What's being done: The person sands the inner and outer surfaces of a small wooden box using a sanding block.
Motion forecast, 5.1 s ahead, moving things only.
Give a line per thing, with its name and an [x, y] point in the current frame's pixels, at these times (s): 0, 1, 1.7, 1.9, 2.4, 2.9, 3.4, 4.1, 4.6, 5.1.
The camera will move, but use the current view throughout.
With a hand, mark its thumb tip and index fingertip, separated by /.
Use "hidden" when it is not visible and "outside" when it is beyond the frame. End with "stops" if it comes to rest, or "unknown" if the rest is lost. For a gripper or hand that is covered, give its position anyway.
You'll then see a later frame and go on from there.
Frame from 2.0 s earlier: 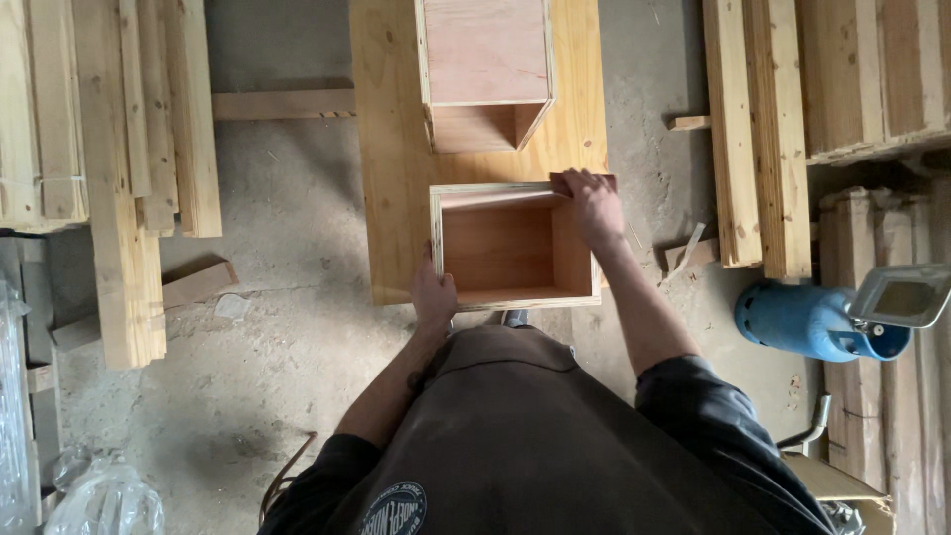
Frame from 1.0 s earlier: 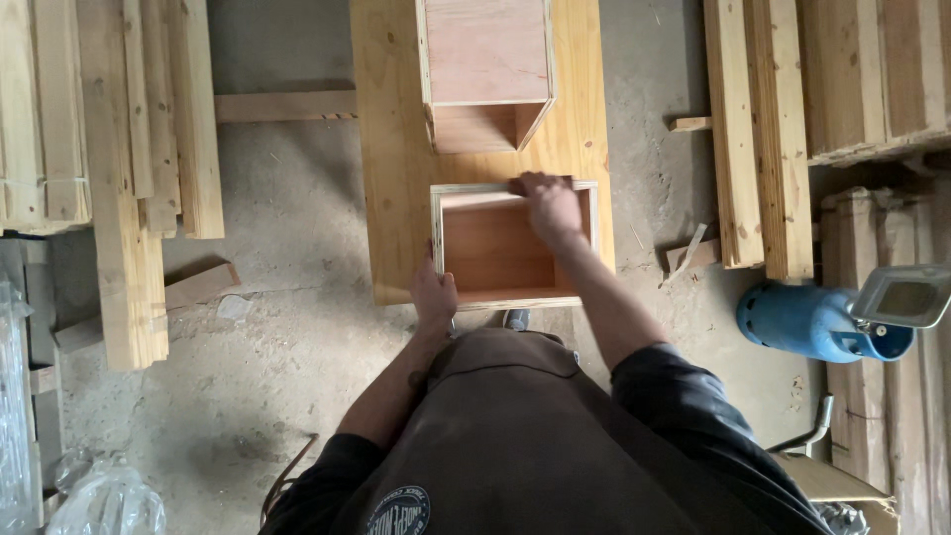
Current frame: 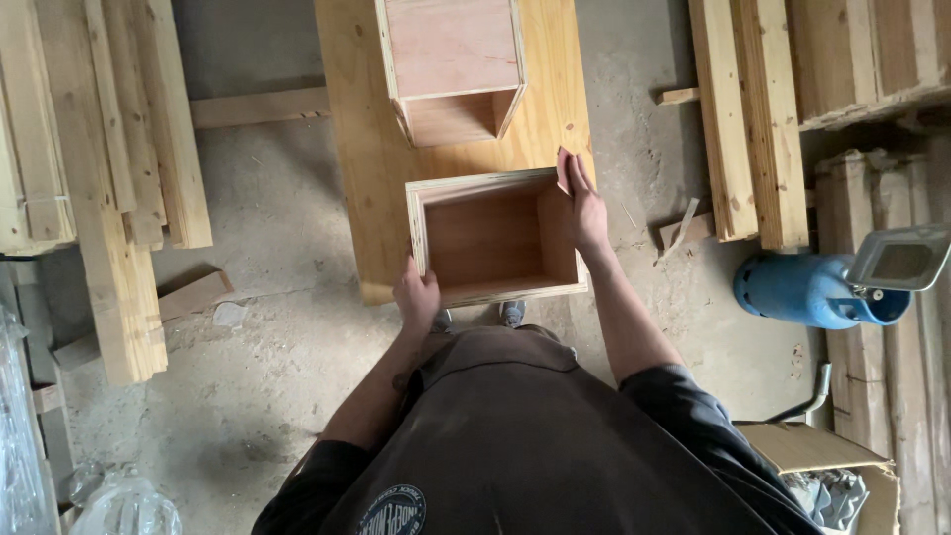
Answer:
red sanding block: [566, 171] [570, 258] [561, 206] [567, 250] [563, 225] [559, 204] [562, 202] [565, 213] [566, 199] [564, 238]
right hand: [562, 191]/[569, 152] [568, 286]/[579, 241] [555, 231]/[574, 193] [572, 280]/[577, 232] [556, 254]/[573, 210] [549, 228]/[569, 189] [548, 223]/[571, 190] [559, 232]/[575, 197] [562, 225]/[576, 183] [570, 265]/[571, 221]

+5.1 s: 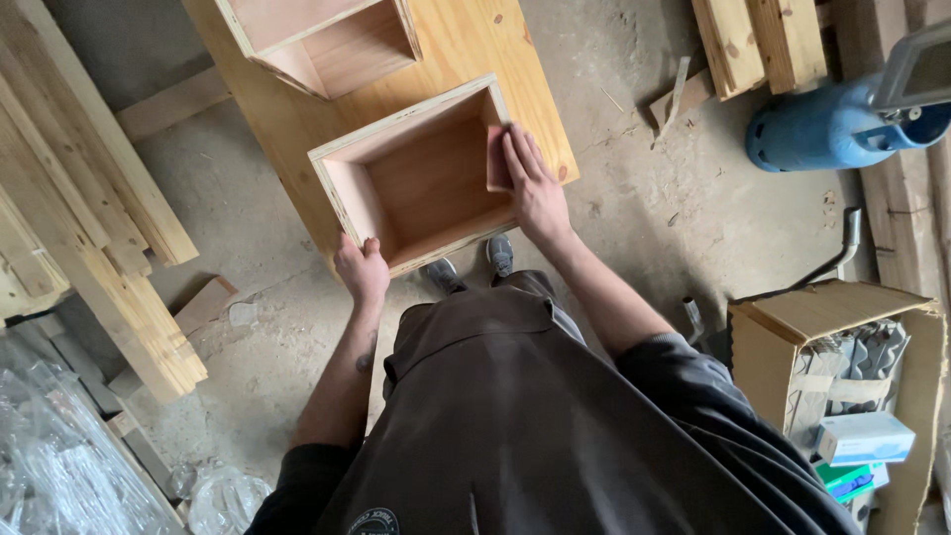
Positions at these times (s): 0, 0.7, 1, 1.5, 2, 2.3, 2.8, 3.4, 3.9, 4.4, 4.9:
red sanding block: [501, 158] [504, 150] [578, 211] [468, 255] [499, 243] [450, 271] [444, 260] [469, 261] [453, 250] [458, 254] [460, 261]
left hand: [372, 238]/[356, 233] [370, 243]/[356, 235] [368, 241]/[351, 233] [364, 233]/[348, 228] [368, 233]/[355, 234] [369, 234]/[355, 231] [369, 231]/[355, 224] [368, 230]/[345, 217] [457, 297]/[459, 270] [467, 268]/[481, 247] [473, 271]/[489, 249]
right hand: [517, 187]/[502, 136] [506, 179]/[502, 127] [587, 209]/[572, 199] [463, 271]/[441, 244] [493, 259]/[481, 223] [445, 294]/[428, 257] [443, 278]/[430, 250] [470, 282]/[452, 247] [462, 272]/[451, 247] [526, 264]/[535, 239] [573, 232]/[541, 229]

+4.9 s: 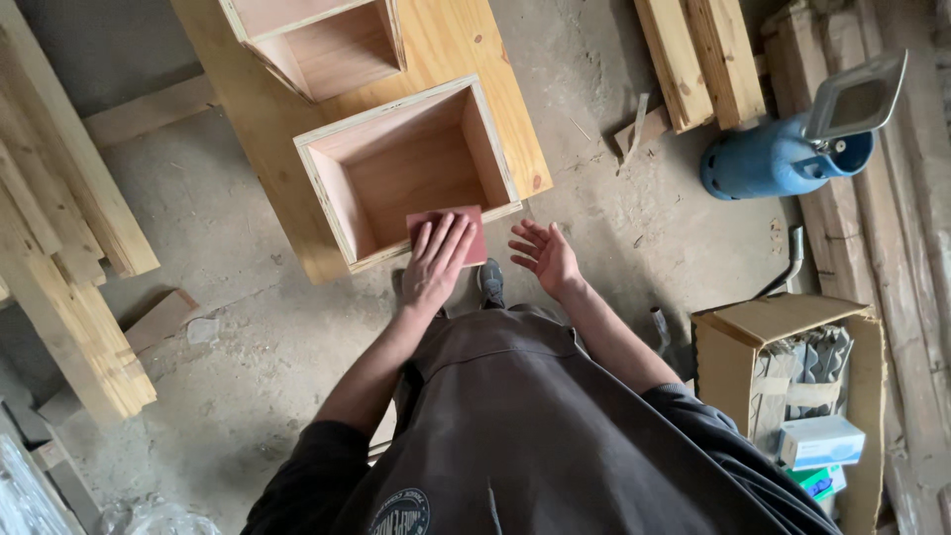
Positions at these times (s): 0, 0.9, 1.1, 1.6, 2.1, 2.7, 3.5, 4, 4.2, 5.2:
red sanding block: [446, 238] [503, 218] [465, 228] [486, 219] [492, 214] [478, 226] [496, 208] [497, 217] [482, 225] [506, 212]
left hand: [458, 249]/[475, 226] [510, 228]/[534, 211] [469, 239]/[493, 223] [492, 234]/[515, 213] [502, 228]/[521, 205] [484, 239]/[508, 220] [510, 220]/[530, 198] [507, 227]/[529, 208] [489, 237]/[514, 218] [514, 226]/[535, 206]
right hand: [553, 223]/[522, 220] [593, 216]/[522, 196] [589, 219]/[520, 196] [587, 222]/[519, 200] [588, 221]/[519, 199] [592, 220]/[522, 199] [590, 220]/[521, 200] [587, 219]/[521, 198] [587, 221]/[521, 199] [598, 210]/[539, 186]

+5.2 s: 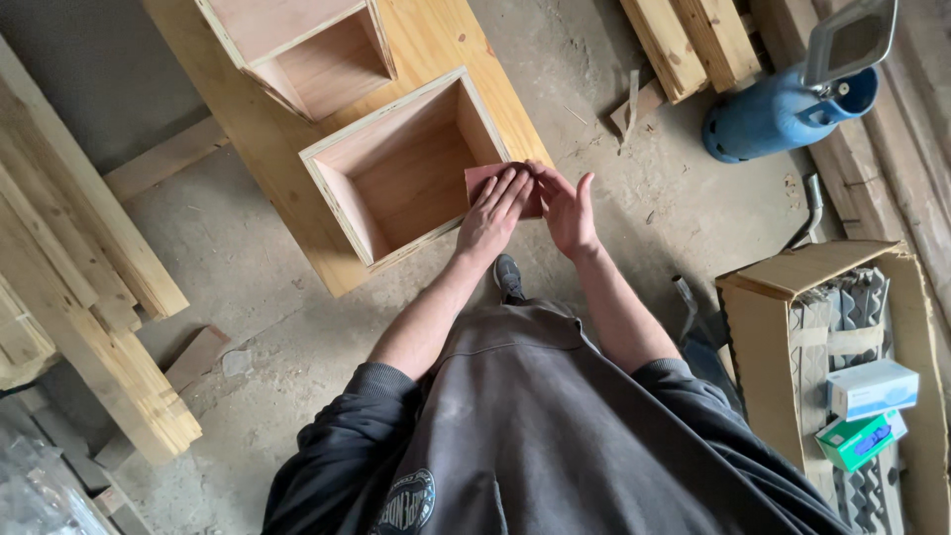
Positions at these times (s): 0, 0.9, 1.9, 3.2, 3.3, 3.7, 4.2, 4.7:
red sanding block: [504, 192] [502, 187] [509, 189] [502, 191] [504, 189] [495, 196] [481, 207] [485, 207]
left hand: [513, 205]/[532, 180] [513, 199]/[531, 173] [521, 200]/[539, 175] [515, 203]/[524, 186] [514, 203]/[524, 185] [502, 209]/[518, 186] [488, 220]/[504, 196] [490, 220]/[508, 196]
right hand: [594, 172]/[532, 160] [581, 184]/[515, 175] [586, 183]/[524, 176] [508, 220]/[510, 174] [512, 215]/[511, 172] [580, 191]/[516, 181] stops

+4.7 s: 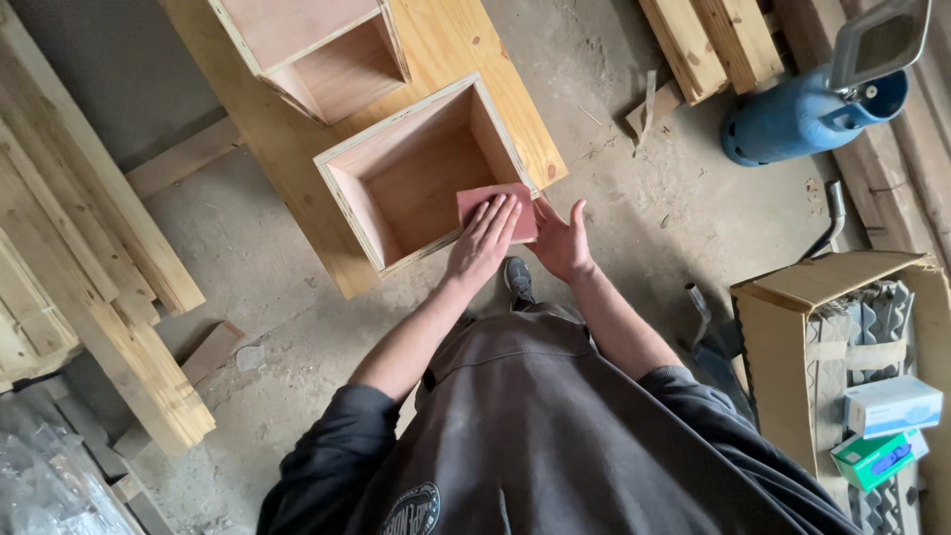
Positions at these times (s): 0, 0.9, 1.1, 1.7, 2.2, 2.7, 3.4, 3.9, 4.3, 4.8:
red sanding block: [496, 214] [511, 203] [511, 203] [475, 229] [456, 230] [482, 217] [425, 248] [415, 257] [486, 216] [486, 217]
left hand: [502, 227]/[520, 204] [520, 213]/[534, 197] [519, 212]/[532, 198] [479, 242]/[496, 223] [464, 243]/[479, 219] [491, 230]/[507, 208] [436, 262]/[449, 238] [423, 270]/[436, 247] [496, 227]/[509, 204] [499, 225]/[506, 201]
right hand: [586, 199]/[530, 189] [548, 204]/[532, 184] [546, 214]/[531, 185] [534, 243]/[529, 195] [528, 255]/[530, 199] [529, 257]/[530, 198] [528, 253]/[528, 194] [530, 248]/[526, 193] [536, 242]/[527, 194] [544, 241]/[523, 193]

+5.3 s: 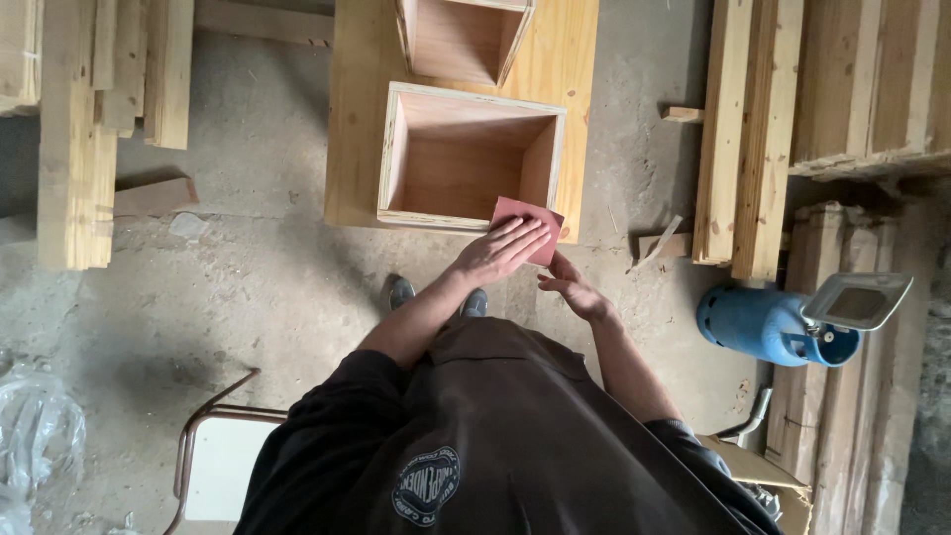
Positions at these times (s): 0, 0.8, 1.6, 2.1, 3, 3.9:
red sanding block: [526, 230] [458, 227] [494, 220] [447, 212] [410, 209] [421, 212]
left hand: [527, 247]/[552, 235] [456, 244]/[480, 230] [495, 231]/[516, 219] [446, 227]/[466, 214] [408, 222]/[426, 208] [415, 226]/[436, 212]
right hand: [535, 286]/[537, 233] [537, 286]/[541, 236] [521, 280]/[541, 232] [535, 243]/[548, 217] [543, 239]/[544, 218] [560, 224]/[545, 220]

